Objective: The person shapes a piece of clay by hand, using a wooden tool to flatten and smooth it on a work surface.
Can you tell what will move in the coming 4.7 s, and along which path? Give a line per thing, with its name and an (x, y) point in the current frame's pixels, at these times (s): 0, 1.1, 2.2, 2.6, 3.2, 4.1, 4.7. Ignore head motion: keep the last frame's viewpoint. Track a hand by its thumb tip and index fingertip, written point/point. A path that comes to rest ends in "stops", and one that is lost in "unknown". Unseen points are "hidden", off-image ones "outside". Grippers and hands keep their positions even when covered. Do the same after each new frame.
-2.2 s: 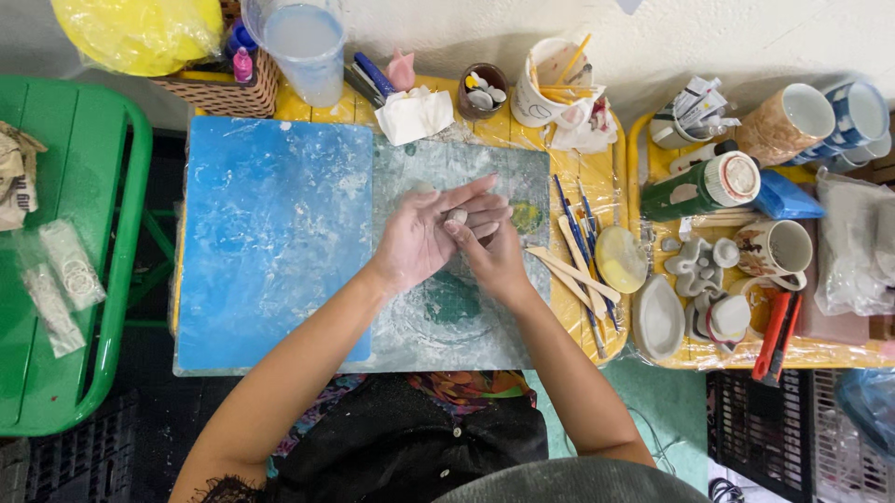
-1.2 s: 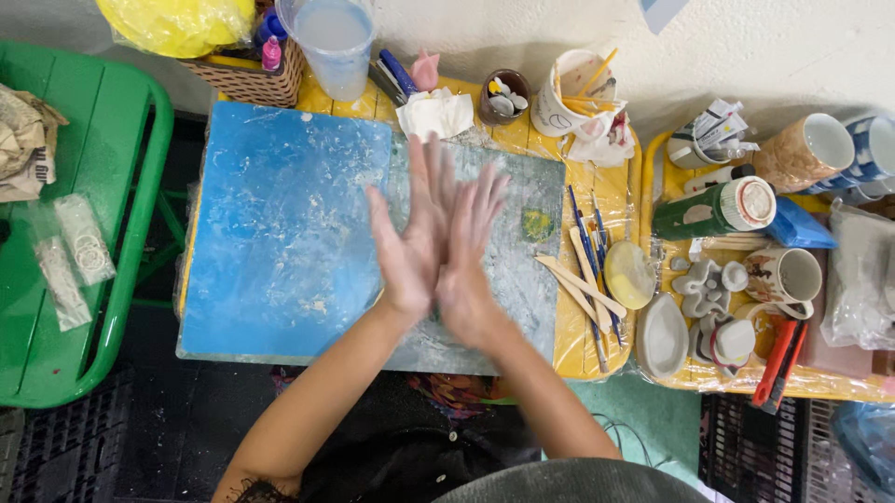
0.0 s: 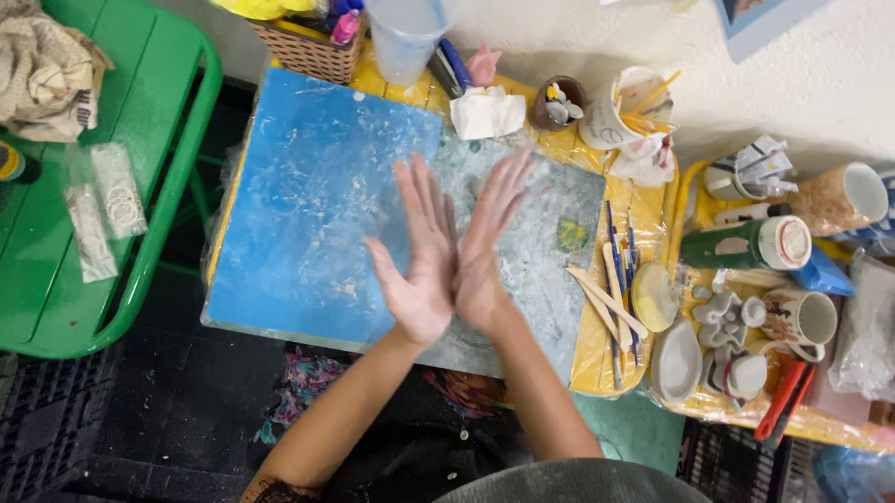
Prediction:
left hand: (371, 238)/(407, 158) (192, 277)/(197, 209) (218, 273)/(236, 214) (216, 271)/(241, 214) (218, 269)/(243, 215) (256, 242)/(264, 205) (254, 242)/(269, 208)
right hand: (483, 260)/(514, 160) (316, 167)/(308, 123) (284, 193)/(280, 134) (297, 170)/(300, 121) (284, 194)/(279, 136) (354, 265)/(351, 234) (354, 195)/(351, 183)

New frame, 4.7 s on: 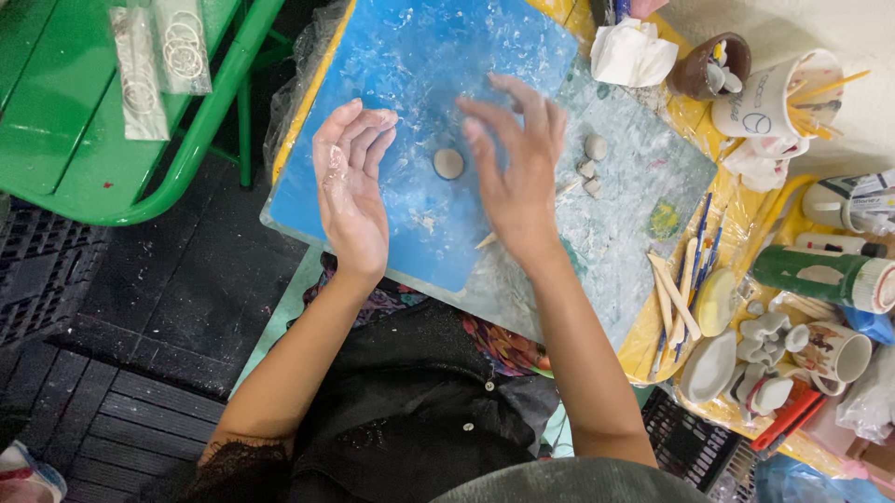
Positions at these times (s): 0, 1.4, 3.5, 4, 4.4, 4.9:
left hand: (334, 153)/(354, 111) (316, 163)/(341, 112) (305, 168)/(332, 116) (310, 165)/(335, 115) (316, 160)/(334, 113) (462, 197)/(465, 162)
right hand: (465, 129)/(462, 111) (400, 67)/(406, 46) (462, 51)/(460, 22) unknown

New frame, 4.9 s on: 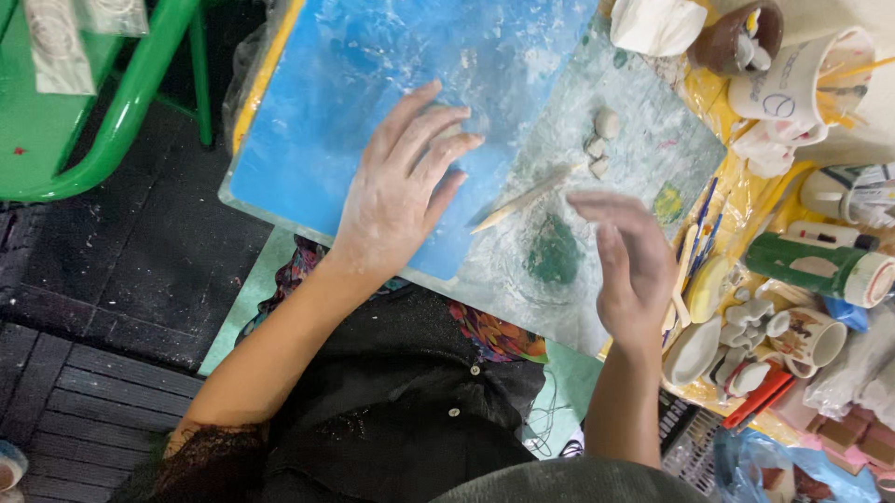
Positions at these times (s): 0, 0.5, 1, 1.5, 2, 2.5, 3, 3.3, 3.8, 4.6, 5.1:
small gray clay piece: hidden (463, 120) (490, 135) (471, 126) (473, 129) (469, 127) (468, 128) (467, 133) (473, 120) (468, 121) (463, 129)
wooden modeling knife with angled tip: (680, 303) (680, 303) (680, 303) (689, 286) (512, 209) (494, 177) (496, 168) (499, 166) (516, 214) (497, 155) (492, 170)
left hand: (465, 174)/(471, 135) (469, 161)/(483, 143) (488, 159)/(496, 147) (468, 160)/(483, 139) (421, 160)/(476, 107) (415, 155)/(469, 94) (460, 166)/(483, 107) (460, 158)/(482, 116) (465, 132)/(482, 106) (463, 133)/(482, 105) (459, 155)/(480, 113)
right hand: (601, 223)/(584, 211) (661, 291)/(664, 277) (703, 327)/(721, 324) (687, 311)/(696, 306) (542, 255)/(533, 214) (523, 225)/(509, 176) (519, 210)/(506, 162) (517, 205)/(509, 160) (541, 249)/(538, 210) (519, 200)/(508, 148) (520, 209)/(511, 165)

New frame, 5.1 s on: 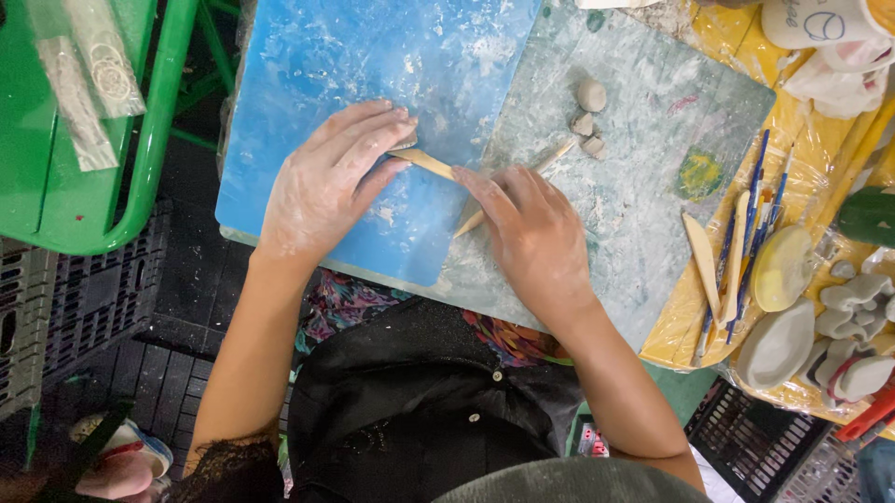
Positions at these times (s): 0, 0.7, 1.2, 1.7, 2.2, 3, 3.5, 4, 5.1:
small gray clay piece: (403, 138) (400, 133) (406, 135) (398, 127) (400, 124) (375, 112) (494, 217) (572, 254) (575, 249)
wooden modeling knife with angled tip: (450, 173) (456, 160) (457, 181) (450, 160) (450, 158) (478, 200) (651, 240) (661, 231) (661, 231)
left hand: (409, 165)/(411, 120) (405, 163)/(404, 106) (408, 169)/(409, 118) (404, 165)/(405, 103) (398, 138)/(407, 88) (382, 132)/(351, 52) (497, 239)/(475, 144) (559, 264)/(571, 223) (564, 261)/(565, 243)
right hand: (492, 208)/(461, 165) (493, 200)/(454, 151) (507, 230)/(463, 179) (497, 202)/(453, 153) (492, 196)/(451, 154) (520, 236)/(492, 195) (657, 256)/(674, 240) (574, 260)/(563, 261) (585, 258)/(592, 255)

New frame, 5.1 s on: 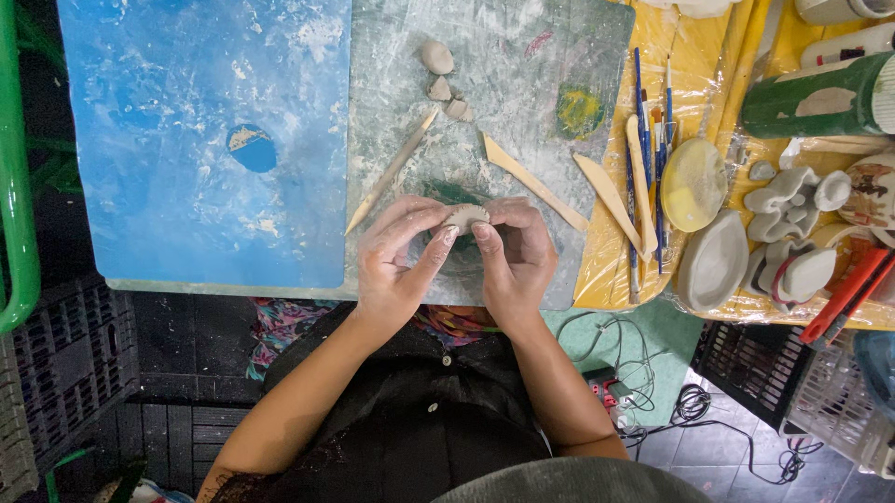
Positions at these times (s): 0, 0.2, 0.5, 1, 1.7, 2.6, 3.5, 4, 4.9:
small gray clay piece: (466, 218) (465, 218) (462, 224) (459, 226) (442, 231) (446, 229) (451, 223) (455, 237) (479, 262)
left hand: (453, 234)/(452, 215) (451, 233)/(454, 212) (453, 233)/(458, 213) (452, 230)/(457, 213) (451, 238)/(455, 215) (453, 234)/(456, 219) (454, 233)/(453, 217) (461, 243)/(462, 225) (475, 272)/(482, 256)
right hand: (481, 224)/(489, 219) (474, 230)/(483, 220) (466, 231)/(476, 222) (467, 236)/(480, 221) (447, 233)/(460, 221) (445, 239)/(458, 219) (460, 239)/(470, 219) (472, 247)/(490, 220) (529, 255)/(490, 250)

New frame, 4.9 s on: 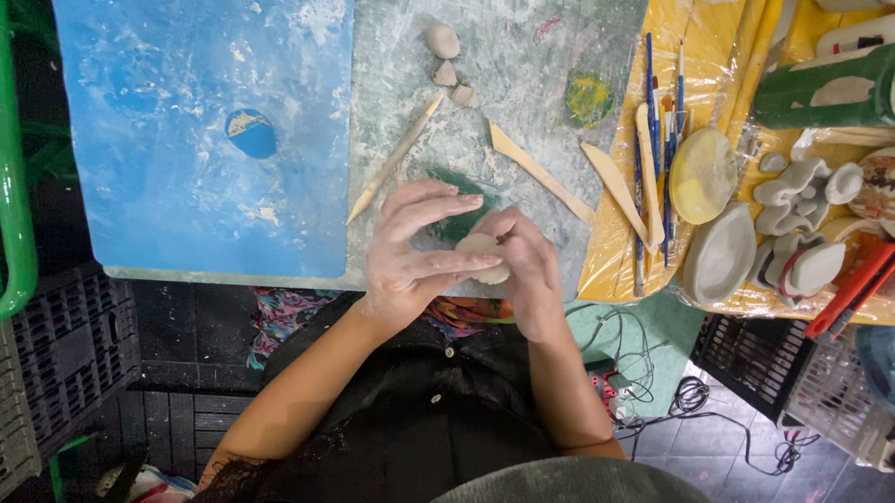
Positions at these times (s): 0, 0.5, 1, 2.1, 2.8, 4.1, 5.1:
small gray clay piece: (482, 258) (493, 248) (489, 271) (480, 267) (481, 257) (488, 232) (496, 244)
left hand: (478, 269)/(486, 253) (487, 266)/(489, 245) (486, 277)/(483, 268) (478, 259)/(478, 249) (469, 249)/(474, 241) (492, 249)/(498, 227) (492, 257)/(505, 224)
right hand: (534, 252)/(493, 246) (514, 243)/(509, 240) (511, 271)/(495, 269) (498, 257)/(489, 252) (498, 248)/(492, 243) (511, 238)/(510, 230) (507, 254)/(502, 243)

